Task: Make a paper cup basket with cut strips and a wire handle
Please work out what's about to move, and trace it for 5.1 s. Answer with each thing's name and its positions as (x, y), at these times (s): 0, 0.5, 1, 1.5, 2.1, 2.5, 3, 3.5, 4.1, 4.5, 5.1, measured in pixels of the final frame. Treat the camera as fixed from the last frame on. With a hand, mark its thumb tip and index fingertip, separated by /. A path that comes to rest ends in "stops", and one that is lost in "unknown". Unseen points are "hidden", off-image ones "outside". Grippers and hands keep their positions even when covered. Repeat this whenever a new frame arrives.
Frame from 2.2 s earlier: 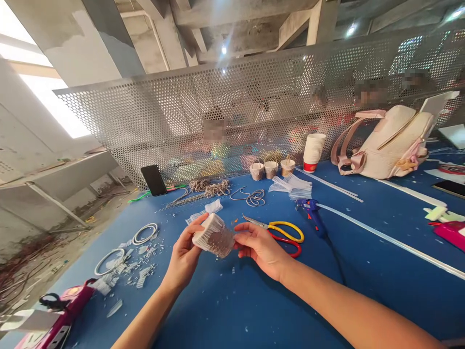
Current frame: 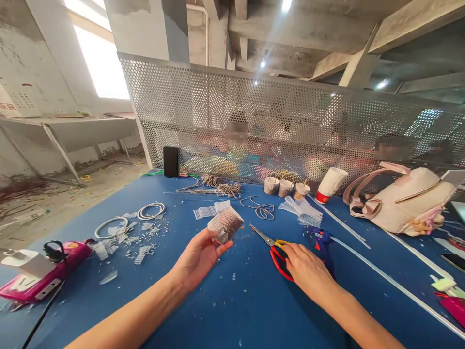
twine-wrapped paper cup basket: (226, 224) (224, 223) (229, 228) (229, 230) (229, 224) (227, 231) (217, 241) (222, 233) (233, 228) stops
scissors with red and yellow handles: (278, 251) (279, 245) (261, 258) (264, 259) (265, 260) (265, 261) (266, 264) (261, 267) (261, 266) (262, 264) (263, 262)
left hand: (219, 232)/(222, 221) (223, 234)/(221, 223) (226, 236)/(225, 230) (229, 238)/(230, 233) (231, 239)/(235, 232) (221, 236)/(226, 234) (213, 217)/(223, 234) (216, 220)/(223, 224) (224, 231)/(229, 233) stops
right hand: (290, 257)/(278, 253) (287, 255)/(284, 242) (262, 271)/(259, 240) (264, 268)/(257, 251) (266, 271)/(265, 244) (267, 272)/(266, 246) (262, 273)/(262, 250) (258, 277)/(258, 252) (261, 275)/(259, 247) stops

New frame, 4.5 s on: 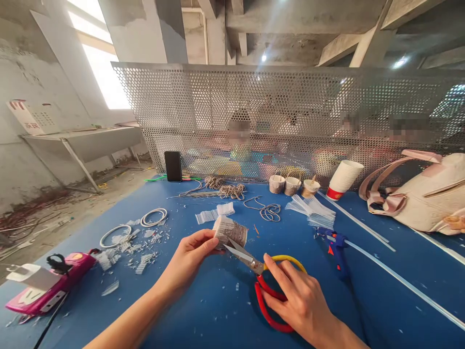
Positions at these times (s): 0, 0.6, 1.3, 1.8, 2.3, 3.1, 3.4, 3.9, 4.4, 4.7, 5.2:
twine-wrapped paper cup basket: (230, 234) (232, 236) (233, 238) (233, 235) (234, 237) (233, 234) (233, 235) (233, 236) (234, 236) (222, 228) (221, 247)
scissors with red and yellow handles: (265, 275) (267, 273) (267, 276) (264, 276) (266, 276) (262, 278) (263, 278) (263, 279) (264, 279) (277, 272) (271, 297)
left hand: (220, 239)/(225, 240) (222, 240)/(225, 242) (223, 242)/(226, 246) (223, 243)/(226, 246) (224, 243)/(225, 247) (227, 245)/(226, 247) (227, 246)/(227, 248) (228, 246)/(228, 248) (227, 246)/(229, 246) (214, 235)/(214, 235) (213, 243)/(219, 248)
right hand: (267, 283)/(263, 253) (266, 283)/(262, 253) (265, 289)/(261, 258) (261, 285)/(258, 255) (262, 288)/(259, 258) (257, 288)/(255, 257) (256, 289)/(255, 259) (257, 289)/(254, 259) (256, 291)/(254, 259) (268, 275)/(264, 259) (269, 303)/(257, 272)

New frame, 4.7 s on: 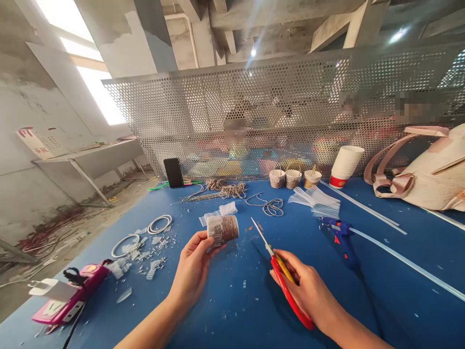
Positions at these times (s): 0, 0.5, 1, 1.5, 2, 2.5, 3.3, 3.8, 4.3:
twine-wrapped paper cup basket: (223, 229) (224, 247) (223, 248) (231, 258) (225, 244) (221, 239) (227, 240) stops
scissors with red and yellow handles: (278, 267) (275, 292) (281, 283) (265, 300) stops
left hand: (216, 236)/(216, 236) (216, 244)/(222, 248) (224, 238)/(222, 249) (219, 234)/(235, 257) (210, 226)/(227, 243) (229, 251)/(235, 242) (226, 263)/(236, 238) (231, 261)/(237, 234) (215, 231)/(230, 235)
right hand: (274, 270)/(268, 255) (277, 297)/(263, 269) (295, 292)/(273, 269) (237, 260)/(234, 256) (242, 312)/(254, 311) (227, 259)/(220, 256) (216, 271)/(216, 267) (237, 284)/(243, 295) (254, 294)/(259, 303)

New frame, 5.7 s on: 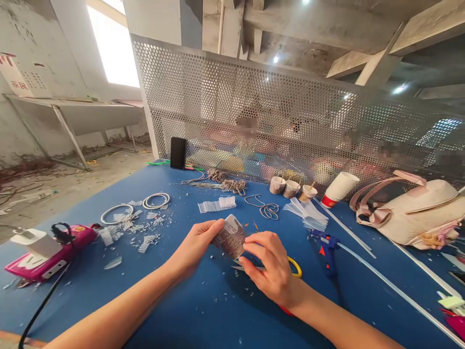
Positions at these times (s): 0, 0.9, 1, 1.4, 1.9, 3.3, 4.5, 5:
twine-wrapped paper cup basket: (232, 238) (232, 230) (232, 230) (232, 231) (232, 238) (222, 227) (217, 230) (229, 238)
scissors with red and yellow handles: (283, 278) (283, 278) (283, 278) (283, 278) (283, 278) (272, 274) (276, 271) (266, 259)
left hand: (226, 221)/(234, 234) (228, 224)/(238, 235) (227, 223)/(236, 233) (224, 223)/(225, 237) (224, 228)/(227, 240) (218, 225)/(222, 226) (213, 222)/(221, 218) (224, 225)/(229, 221)
right hand: (244, 261)/(242, 250) (244, 234)/(242, 237) (242, 246)/(240, 250) (247, 269)/(242, 281) (242, 236)/(238, 240) (281, 301)/(271, 273) (281, 281)/(275, 249) (264, 263)/(263, 235)

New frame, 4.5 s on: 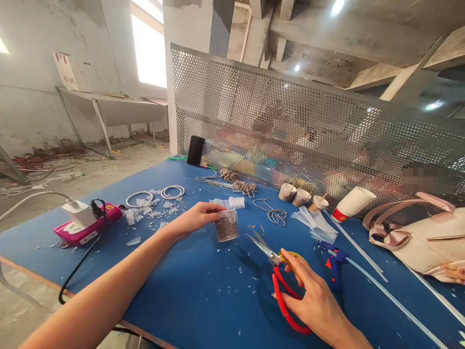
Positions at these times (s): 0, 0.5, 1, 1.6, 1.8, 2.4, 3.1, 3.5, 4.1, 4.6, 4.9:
twine-wrapped paper cup basket: (227, 225) (238, 233) (239, 235) (239, 236) (239, 236) (238, 237) (234, 245) (232, 241) (232, 235) stops
scissors with red and yellow handles: (281, 270) (272, 256) (273, 257) (275, 257) (274, 257) (273, 257) (275, 261) (272, 273) (274, 263) (273, 255) (273, 254)
left hand: (225, 216)/(232, 214) (235, 221)/(239, 218) (236, 223)/(240, 222) (236, 223)/(239, 221) (236, 224)/(239, 222) (237, 223)/(239, 223) (235, 231)/(240, 232) (231, 227)/(236, 228) (231, 223)/(235, 223) stops
right hand: (283, 283)/(281, 251) (269, 263)/(271, 235) (269, 265)/(271, 238) (272, 262)/(271, 238) (271, 263)/(269, 239) (270, 263)/(271, 238) (274, 268)/(270, 245) (274, 280)/(268, 258) (272, 270)/(269, 248) (270, 261)/(269, 238) (271, 261)/(268, 238)

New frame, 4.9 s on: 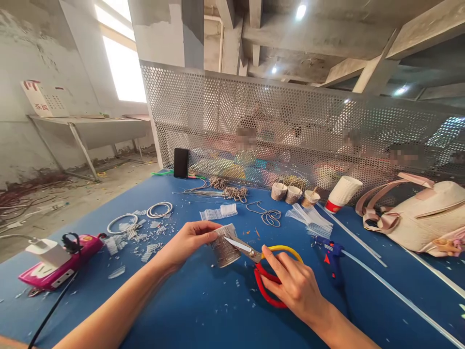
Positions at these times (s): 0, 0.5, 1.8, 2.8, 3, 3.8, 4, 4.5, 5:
twine-wrapped paper cup basket: (226, 246) (226, 247) (223, 252) (223, 257) (223, 257) (222, 263) (222, 258) (225, 246) (226, 252)
scissors with red and yellow handles: (266, 264) (265, 263) (263, 263) (267, 263) (267, 263) (265, 268) (265, 273) (275, 274) (270, 269)
left hand: (222, 233)/(226, 232) (222, 234)/(227, 233) (221, 238)/(226, 238) (222, 244)/(228, 244) (222, 244)/(228, 244) (222, 247)/(228, 249) (221, 245)/(226, 246) (217, 238)/(222, 237) (218, 242)/(223, 241)
right hand: (267, 270)/(261, 245) (266, 269)/(260, 247) (264, 269)/(260, 249) (267, 267)/(261, 252) (267, 266)/(262, 252) (266, 274)/(260, 256) (266, 280)/(260, 263) (276, 279)/(272, 256) (270, 272)/(265, 255)

